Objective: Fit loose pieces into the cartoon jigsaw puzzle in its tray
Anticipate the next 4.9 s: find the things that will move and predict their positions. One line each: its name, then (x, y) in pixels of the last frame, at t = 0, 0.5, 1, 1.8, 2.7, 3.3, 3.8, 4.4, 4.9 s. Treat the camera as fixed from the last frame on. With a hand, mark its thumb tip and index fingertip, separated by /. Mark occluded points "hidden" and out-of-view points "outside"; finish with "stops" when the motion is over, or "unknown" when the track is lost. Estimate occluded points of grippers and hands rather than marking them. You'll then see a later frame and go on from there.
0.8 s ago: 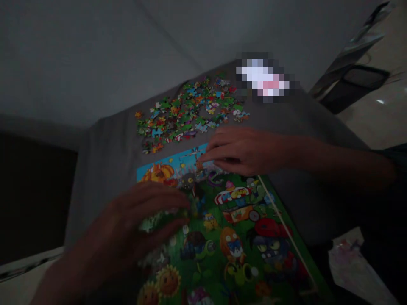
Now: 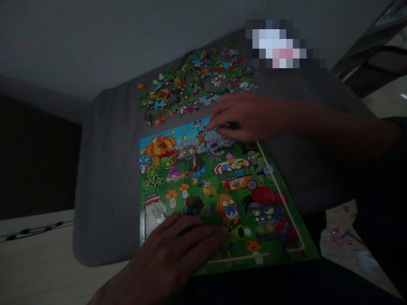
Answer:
dark green jigsaw piece: (228, 234) (227, 236) (226, 239) (225, 248) (227, 250) (226, 250) (227, 250) (221, 258) hidden
left hand: (208, 252)/(226, 239) (216, 251)/(225, 232) (223, 278)/(223, 245) (218, 287)/(227, 267) (217, 282)/(227, 266) (218, 285)/(227, 266) (216, 285)/(229, 270) (109, 143)/(118, 126) (128, 94)/(131, 80)
right hand: (218, 131)/(207, 136) (218, 132)/(206, 137) (219, 131)/(207, 135) (219, 132)/(210, 132) (219, 132)/(209, 133) (217, 133)/(209, 133) (216, 135)/(210, 134) (217, 124)/(203, 127) (222, 105)/(211, 110)

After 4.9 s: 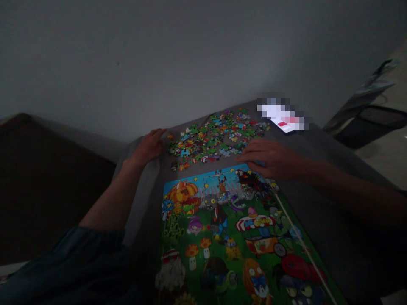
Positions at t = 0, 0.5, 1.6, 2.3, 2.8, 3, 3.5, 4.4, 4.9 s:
orange jigsaw piece: (170, 136) hidden (191, 186) (192, 188) (185, 174) (174, 185) (186, 198) stops
right hand: (246, 163)/(235, 164) (247, 161)/(236, 162) (245, 173)/(236, 178) stops

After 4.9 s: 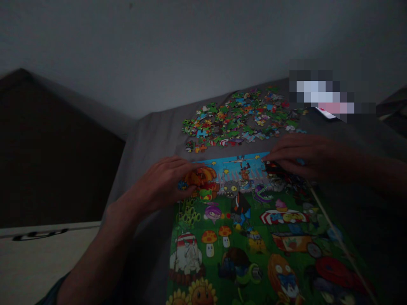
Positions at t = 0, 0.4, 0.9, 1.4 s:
left hand: (192, 186)/(203, 168) (192, 184)/(204, 168) (187, 182)/(199, 175) (187, 154)/(191, 143)

